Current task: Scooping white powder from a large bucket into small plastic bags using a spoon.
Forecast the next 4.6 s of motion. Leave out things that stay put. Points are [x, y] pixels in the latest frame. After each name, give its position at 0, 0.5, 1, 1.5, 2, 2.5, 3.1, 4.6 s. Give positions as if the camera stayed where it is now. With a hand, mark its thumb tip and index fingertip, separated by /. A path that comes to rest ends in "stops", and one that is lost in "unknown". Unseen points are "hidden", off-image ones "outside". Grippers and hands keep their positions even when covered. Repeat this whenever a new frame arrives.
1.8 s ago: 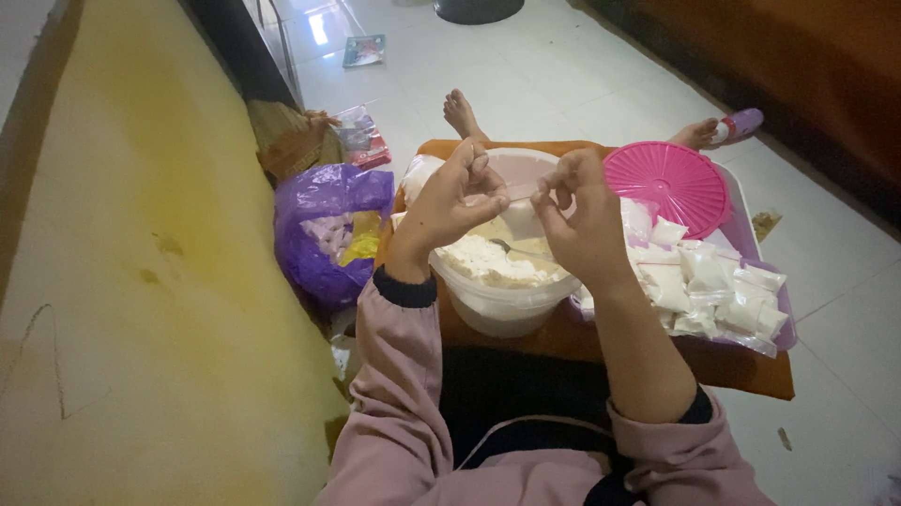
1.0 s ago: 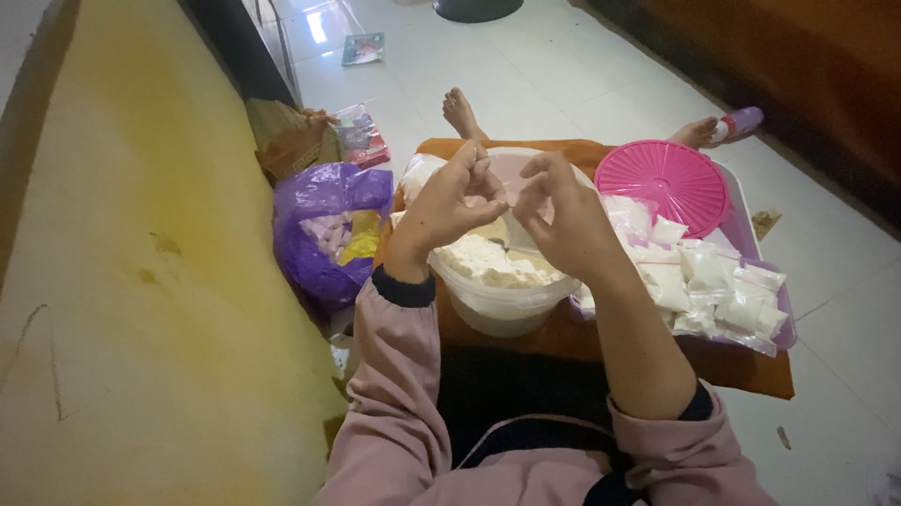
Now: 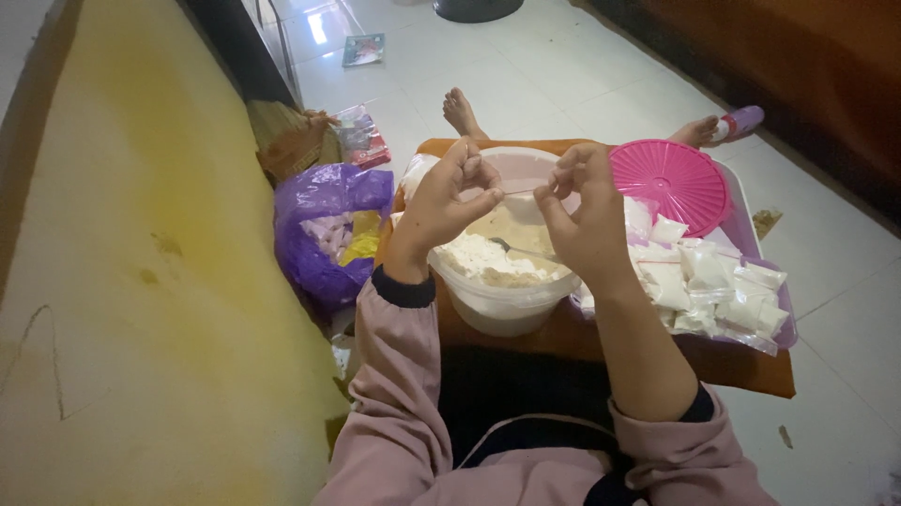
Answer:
small plastic bag filled with white powder: [521, 209] [517, 206] [515, 197] [527, 203] [628, 190] [745, 248] [746, 261] [746, 261]
left hand: [499, 194]/[477, 178] [521, 225]/[505, 167] [515, 218]/[507, 167] [514, 218]/[506, 173] [508, 219]/[498, 180] [502, 210]/[494, 178] [506, 208]/[494, 179] [502, 202]/[495, 179]
right hand: [542, 185]/[560, 164] [536, 193]/[551, 170] [524, 196]/[533, 168] [527, 190]/[537, 193] [609, 171]/[605, 174] [691, 253]/[696, 253] [681, 254]/[678, 237] [614, 188]/[618, 186]

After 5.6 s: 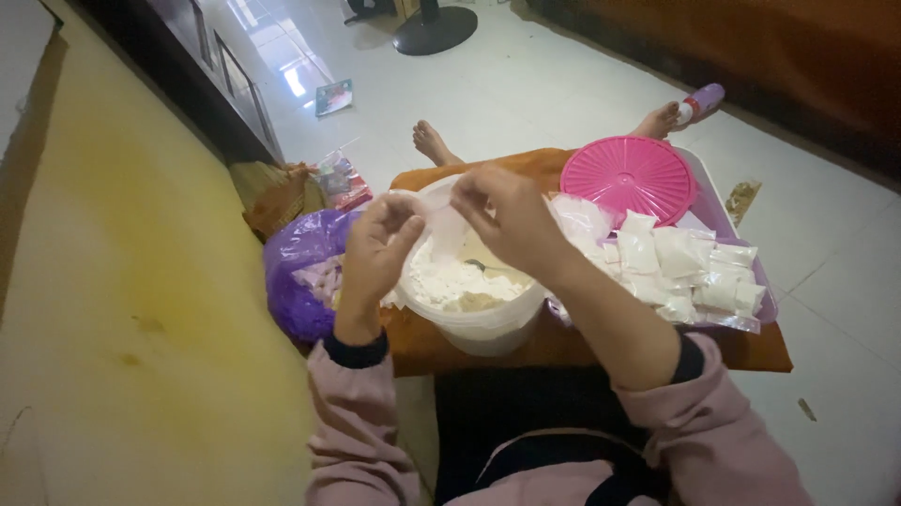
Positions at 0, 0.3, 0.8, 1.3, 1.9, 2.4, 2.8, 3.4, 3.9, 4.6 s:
small empty clear plastic bag: [442, 225] [446, 242] [463, 237] [458, 243] [459, 246] [454, 236] [455, 233] [471, 221] [467, 217] [454, 230]
left hand: [423, 219]/[420, 209] [429, 225]/[427, 222] [445, 222]/[439, 212] [441, 226]/[437, 220] [449, 227]/[447, 222] [453, 233]/[451, 222] [441, 230]/[436, 224] [457, 236]/[443, 213] [435, 225]/[421, 238] [470, 245]/[452, 199]
right hand: [455, 200]/[456, 198] [462, 219]/[465, 214] [484, 215]/[481, 201] [477, 224]/[474, 208] [470, 235]/[457, 224] [469, 231]/[469, 231] [467, 239]/[480, 249] [498, 200]/[499, 233] [500, 198]/[500, 225] [474, 269]/[460, 244]

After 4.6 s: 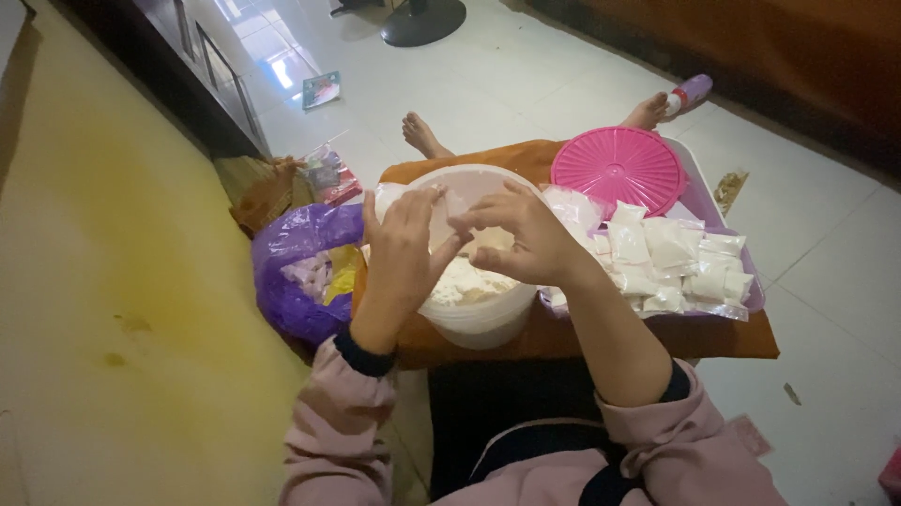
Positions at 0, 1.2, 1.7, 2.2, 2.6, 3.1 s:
small empty clear plastic bag: [446, 221] [446, 219] [440, 221] [434, 231] [429, 243] [428, 237]
metal spoon: [469, 256] [469, 256] [469, 256] [469, 256] [488, 269] [472, 241]
left hand: [463, 236]/[444, 190] [472, 235]/[443, 206] [471, 233]/[445, 210] [467, 241]/[439, 213] [464, 256]/[432, 221] [462, 246]/[432, 222]
right hand: [466, 259]/[453, 235] [458, 266]/[455, 230] [461, 269]/[454, 220] [481, 283]/[471, 247] [517, 279]/[505, 256] [508, 241]/[502, 235]

